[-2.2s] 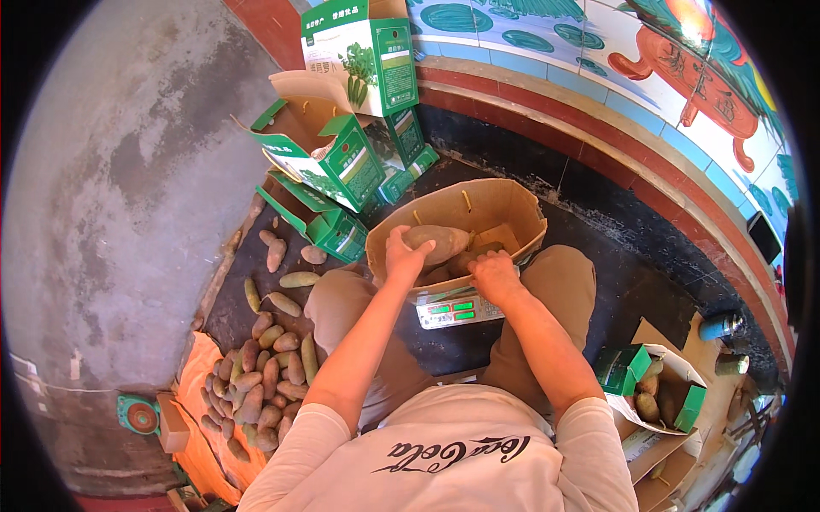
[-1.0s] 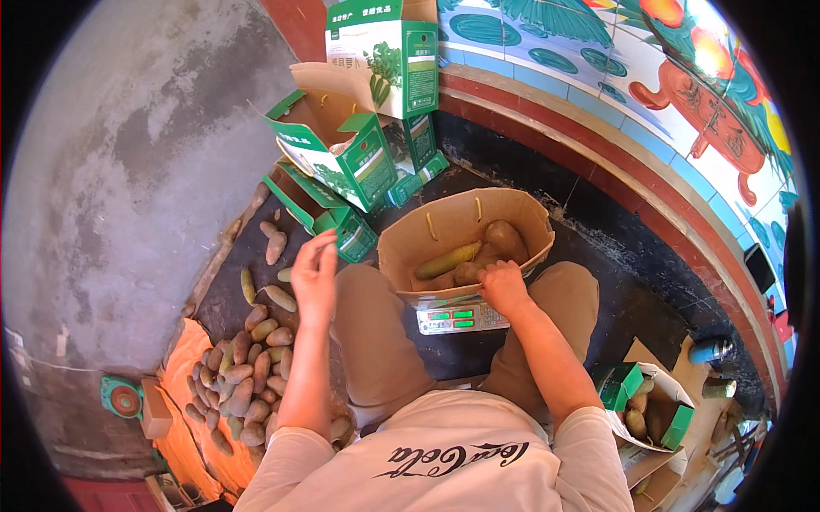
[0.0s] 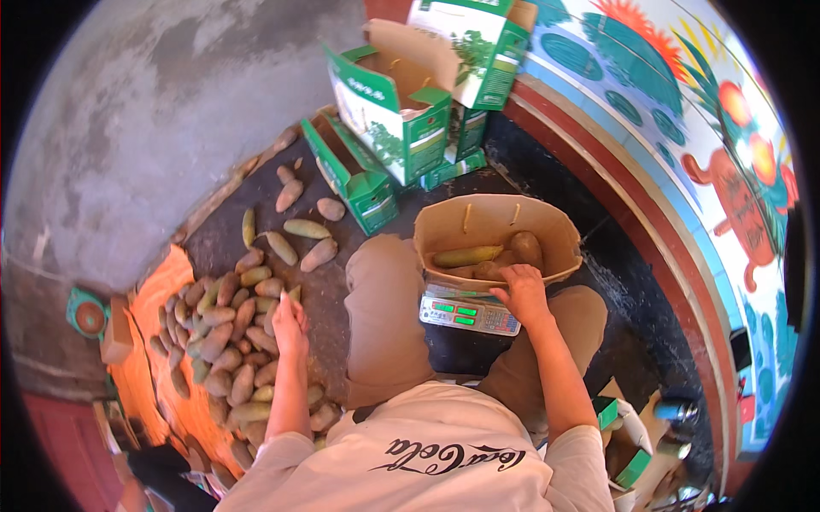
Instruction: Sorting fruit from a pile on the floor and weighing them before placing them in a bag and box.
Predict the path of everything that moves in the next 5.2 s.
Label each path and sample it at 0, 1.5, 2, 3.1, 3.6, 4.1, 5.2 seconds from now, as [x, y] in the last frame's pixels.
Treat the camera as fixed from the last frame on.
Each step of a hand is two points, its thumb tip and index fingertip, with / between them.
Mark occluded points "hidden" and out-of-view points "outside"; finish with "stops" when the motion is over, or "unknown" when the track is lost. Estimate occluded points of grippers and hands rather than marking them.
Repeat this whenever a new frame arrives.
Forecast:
long green radish: [293, 298] hidden [343, 312] stops
brown sweet potato: hidden [260, 314] [277, 324] [351, 338] [301, 280] [435, 211] [449, 255]
left hand: [285, 294]/[301, 313] [277, 290]/[287, 287] [287, 331]/[273, 329] [354, 349]/[338, 332] [318, 287]/[309, 284] [433, 235]/[430, 190] [337, 330]/[333, 329]
right hand: [498, 292]/[504, 280] [479, 287]/[479, 274] [490, 299]/[489, 285] [488, 299]/[488, 284] [477, 299]/[480, 289] stops

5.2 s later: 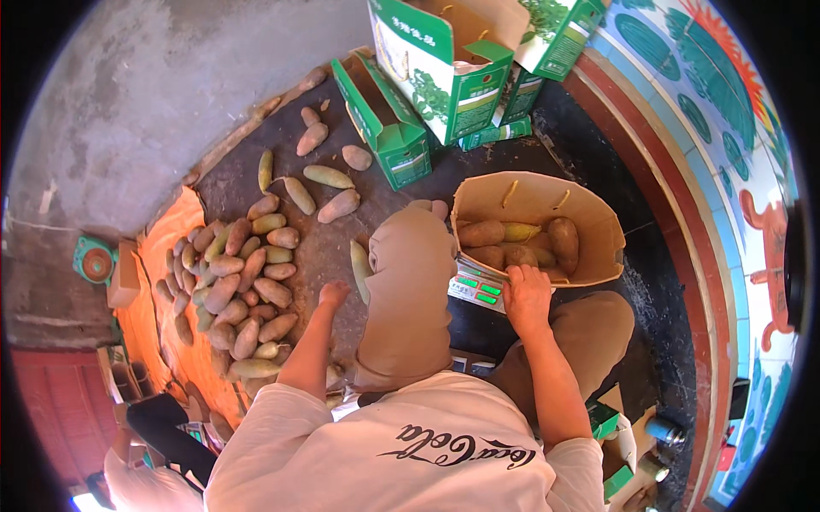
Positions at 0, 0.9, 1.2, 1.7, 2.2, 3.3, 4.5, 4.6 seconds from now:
long green radish: [361, 270] [385, 270] [363, 266] [348, 242] [321, 199] [543, 252] stops
left hand: [352, 287]/[348, 285] [408, 313]/[405, 292] [416, 292]/[414, 276] [357, 283]/[357, 272] [311, 242]/[311, 222] [321, 225]/[325, 218] [352, 376]/[342, 369] [352, 374]/[342, 367]
right hand: [510, 285]/[514, 277] [526, 295]/[530, 282] [509, 293]/[512, 280] [504, 283]/[507, 274] [501, 279]/[505, 275] [509, 280]/[510, 275] [537, 289]/[544, 281] [535, 288]/[544, 280]

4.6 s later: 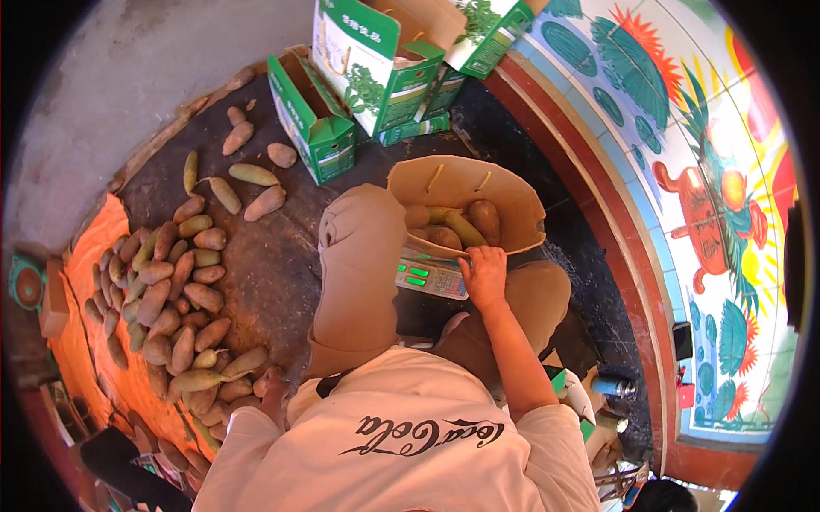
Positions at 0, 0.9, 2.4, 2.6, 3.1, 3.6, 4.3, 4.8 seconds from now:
long reddish-brown sweet potato: hidden hidden hidden hidden [260, 307] [320, 149] [408, 204] [408, 204]
left hand: [290, 380]/[278, 374] [290, 373]/[284, 362] [292, 385]/[290, 378] [289, 372]/[282, 363] [274, 302]/[258, 292] [327, 165]/[307, 128] [293, 193]/[287, 170] [268, 331]/[262, 328]

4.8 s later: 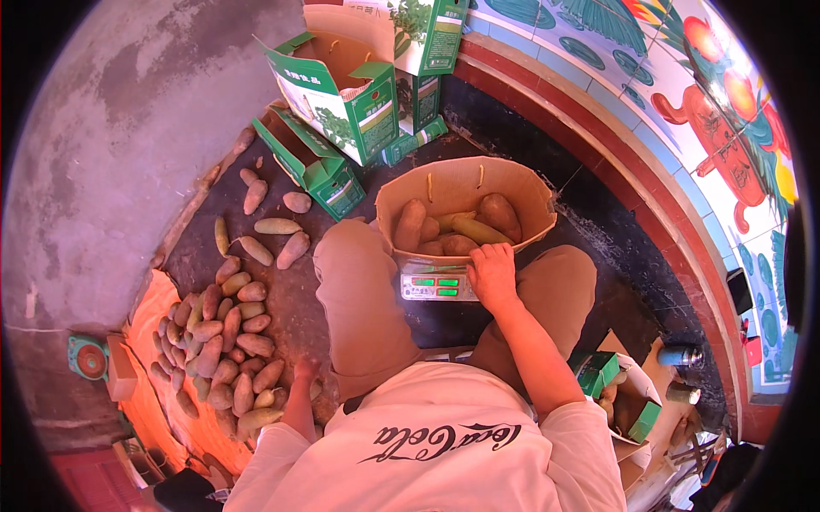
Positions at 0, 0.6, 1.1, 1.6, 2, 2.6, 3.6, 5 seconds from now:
thick yellow-green radish: [260, 419] [260, 419] [260, 419] [260, 419] [260, 419] [260, 419] [260, 419] [272, 259]
left hand: [322, 363]/[317, 361] [338, 401]/[334, 400] [341, 399]/[337, 400] [333, 385]/[330, 387] [309, 399]/[300, 390] [298, 409]/[290, 396] [286, 384]/[287, 383] [248, 279]/[251, 270]
right hand: [473, 268]/[478, 261] [480, 265]/[482, 257] [481, 262]/[481, 250] [558, 216]/[559, 210] [603, 222]/[605, 223] [595, 222]/[597, 222] [587, 225]/[589, 225] [580, 225]/[581, 227]

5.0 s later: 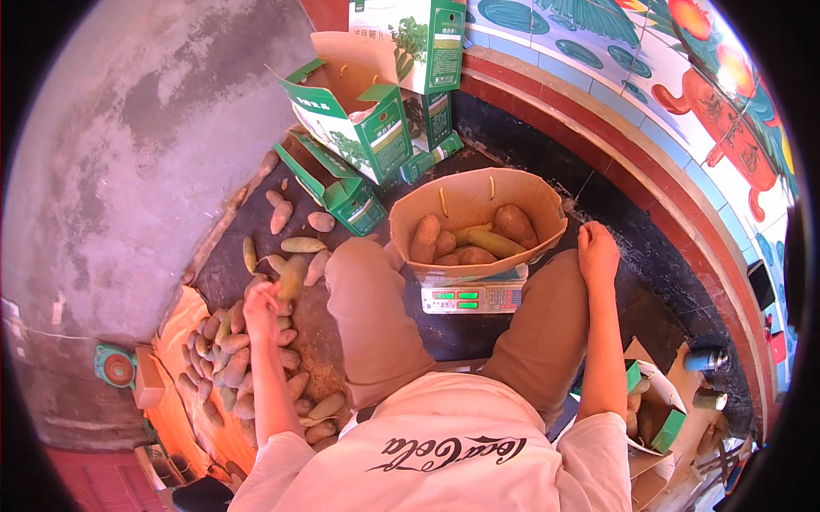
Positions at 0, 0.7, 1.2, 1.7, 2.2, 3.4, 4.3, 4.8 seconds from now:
thick yellow-green radish: [292, 276] [434, 206] [457, 237] stops
left hand: [270, 295]/[273, 286] [405, 196]/[414, 188] [388, 218]/[395, 203] [348, 214]/[347, 203] [346, 216]/[344, 206] [351, 219]/[347, 208] [343, 214]/[342, 202] [341, 215]/[340, 205]
right hand: [588, 229]/[590, 231] [591, 232]/[593, 234] [590, 232]/[592, 233] [584, 230]/[588, 232] [574, 238]/[579, 238] [598, 361]/[602, 358] [580, 380]/[580, 377] [580, 383]/[580, 382]

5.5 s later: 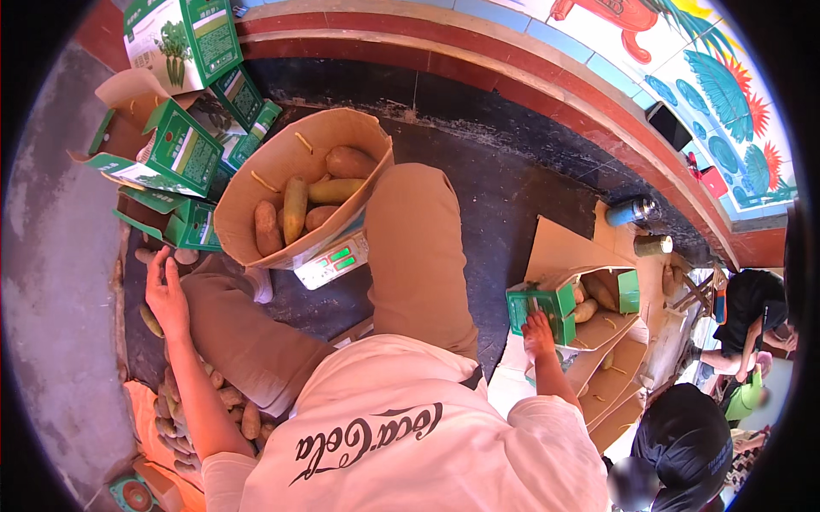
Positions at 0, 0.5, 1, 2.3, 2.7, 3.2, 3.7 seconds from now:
left hand: [171, 262]/[167, 251] [174, 254]/[172, 244] [178, 258]/[174, 248] [177, 269]/[169, 259] [216, 250]/[206, 235] [283, 261]/[276, 246] [280, 260]/[273, 255]
right hand: [527, 331]/[528, 330] [533, 356]/[531, 355] [503, 227]/[503, 222] [377, 162]/[376, 154] [418, 135]/[420, 129] [564, 291]/[571, 284] [369, 129]/[382, 122]

